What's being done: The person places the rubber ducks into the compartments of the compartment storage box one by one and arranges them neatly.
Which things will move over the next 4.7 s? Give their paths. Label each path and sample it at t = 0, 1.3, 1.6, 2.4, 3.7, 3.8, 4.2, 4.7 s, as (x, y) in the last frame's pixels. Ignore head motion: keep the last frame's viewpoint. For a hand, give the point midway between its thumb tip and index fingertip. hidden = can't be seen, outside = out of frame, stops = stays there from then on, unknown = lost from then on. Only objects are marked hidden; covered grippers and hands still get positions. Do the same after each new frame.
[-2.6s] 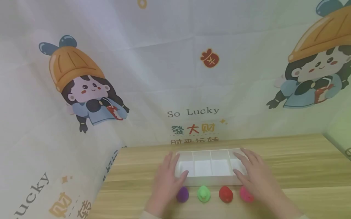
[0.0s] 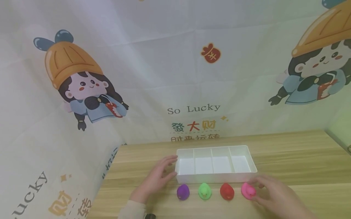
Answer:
pink rubber duck: (248, 191) (249, 191) (249, 191) (247, 188) (225, 175) (223, 174) (215, 169) (206, 165)
right hand: (239, 185) (240, 187) (240, 187) (234, 182) (218, 173) (216, 171) (208, 167) (199, 162)

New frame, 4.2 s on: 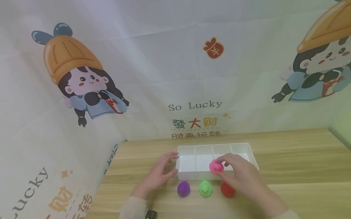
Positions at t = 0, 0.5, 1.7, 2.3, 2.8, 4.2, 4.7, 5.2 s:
pink rubber duck: (217, 167) (207, 162) (188, 156) (187, 158) (187, 161) (188, 165) stops
right hand: (209, 164) (200, 160) (182, 154) (180, 155) (179, 157) (181, 157) (189, 155) (194, 157)

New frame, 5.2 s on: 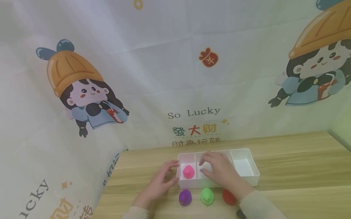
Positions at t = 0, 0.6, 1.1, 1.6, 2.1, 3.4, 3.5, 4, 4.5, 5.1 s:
right hand: (195, 163) (202, 168) (210, 170) (215, 173) (220, 178) (221, 193) (222, 193) (221, 191) (221, 190) (218, 187)

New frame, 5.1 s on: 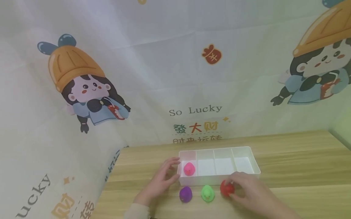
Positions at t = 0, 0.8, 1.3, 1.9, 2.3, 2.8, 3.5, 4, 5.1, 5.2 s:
red rubber duck: (227, 189) (222, 182) (218, 178) (214, 173) (211, 169) (208, 166) stops
right hand: (219, 185) (215, 178) (211, 175) (209, 169) (205, 166) (202, 163) stops

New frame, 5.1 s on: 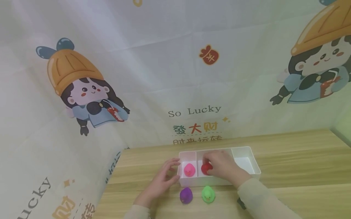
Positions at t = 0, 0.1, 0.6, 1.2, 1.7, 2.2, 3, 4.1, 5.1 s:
right hand: (201, 164) (201, 164) (198, 164) (200, 161) (199, 163) (201, 166) (201, 172) (199, 186) (199, 189)

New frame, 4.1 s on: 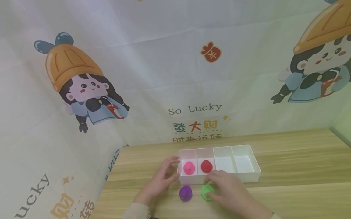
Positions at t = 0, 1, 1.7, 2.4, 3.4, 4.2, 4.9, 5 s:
green rubber duck: (207, 192) (208, 192) (208, 192) (209, 189) (214, 180) (222, 170) (227, 165) (226, 165)
right hand: (199, 184) (199, 187) (199, 187) (199, 183) (206, 176) (215, 167) (218, 162) (217, 161)

